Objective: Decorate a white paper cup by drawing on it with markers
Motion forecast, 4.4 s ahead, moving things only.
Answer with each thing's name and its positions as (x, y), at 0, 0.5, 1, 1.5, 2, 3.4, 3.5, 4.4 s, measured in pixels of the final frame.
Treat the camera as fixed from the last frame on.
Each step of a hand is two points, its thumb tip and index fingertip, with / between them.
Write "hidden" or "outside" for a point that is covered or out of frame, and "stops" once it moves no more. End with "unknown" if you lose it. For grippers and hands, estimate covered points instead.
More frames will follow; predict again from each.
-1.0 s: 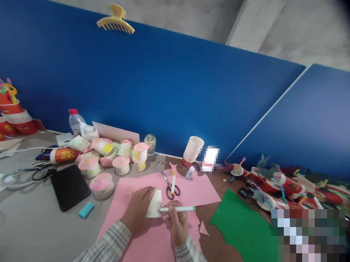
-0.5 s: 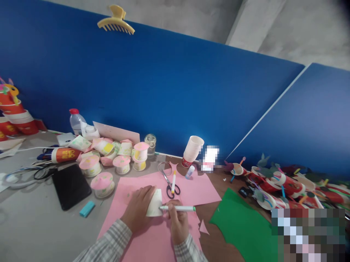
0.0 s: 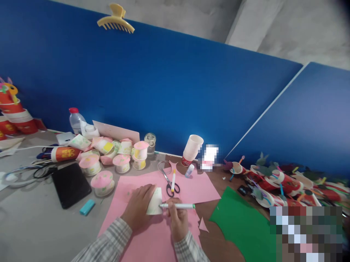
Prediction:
right hand: (171, 201)/(167, 206) (170, 204)/(166, 208) (169, 205)/(165, 209) (169, 205)/(166, 205) (169, 207)/(165, 207) (167, 209)/(164, 211) unknown

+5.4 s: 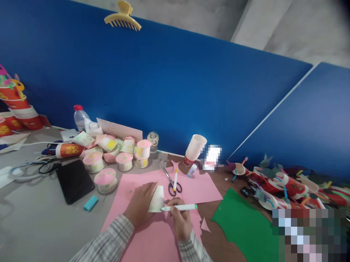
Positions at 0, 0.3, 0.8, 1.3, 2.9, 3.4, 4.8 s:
right hand: (171, 206)/(169, 208) (171, 206)/(169, 208) (170, 206)/(168, 208) (169, 207)/(167, 209) (174, 199)/(170, 201) (172, 202)/(170, 204) (171, 200)/(168, 203)

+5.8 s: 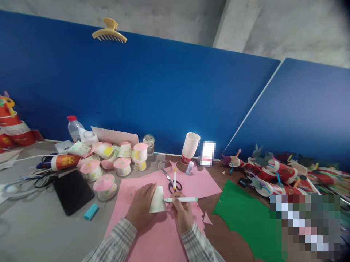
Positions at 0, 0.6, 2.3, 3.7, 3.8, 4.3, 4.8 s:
right hand: (173, 197)/(171, 198) (173, 198)/(171, 201) (173, 199)/(171, 203) (172, 198)/(170, 204) (173, 198)/(171, 202) (170, 201)/(169, 206) (176, 193)/(175, 188)

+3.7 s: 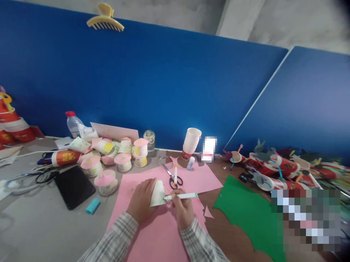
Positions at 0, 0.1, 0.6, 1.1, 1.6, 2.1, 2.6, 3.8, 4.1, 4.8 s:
right hand: (173, 193)/(171, 198) (174, 192)/(172, 197) (171, 196)/(169, 200) (176, 188)/(175, 183) (176, 189)/(177, 182) (175, 191)/(175, 185) (180, 191)/(177, 184) (174, 193)/(171, 196) stops

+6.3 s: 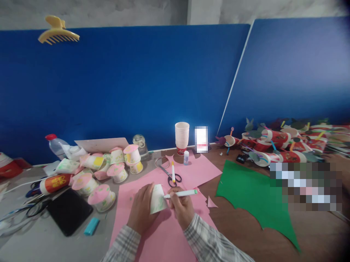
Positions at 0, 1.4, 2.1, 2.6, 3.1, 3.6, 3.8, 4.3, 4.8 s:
white marker with green end: (181, 194) (178, 195) (185, 194) (173, 208) (171, 210) (174, 202) (177, 202) (176, 199) (176, 197)
left hand: (163, 205)/(154, 183) (163, 205)/(154, 183) (161, 202)/(153, 182) (158, 199)/(147, 180) (164, 208)/(151, 182) (165, 205)/(154, 183) (163, 203)/(154, 183) (165, 206)/(153, 182) (166, 208)/(149, 181)
right hand: (171, 191)/(169, 196) (169, 192)/(167, 196) (177, 188)/(172, 184) (166, 204)/(163, 190) (165, 202)/(160, 193) (169, 204)/(164, 186) (169, 201)/(166, 185) (171, 196)/(163, 199) (169, 195)/(165, 200)

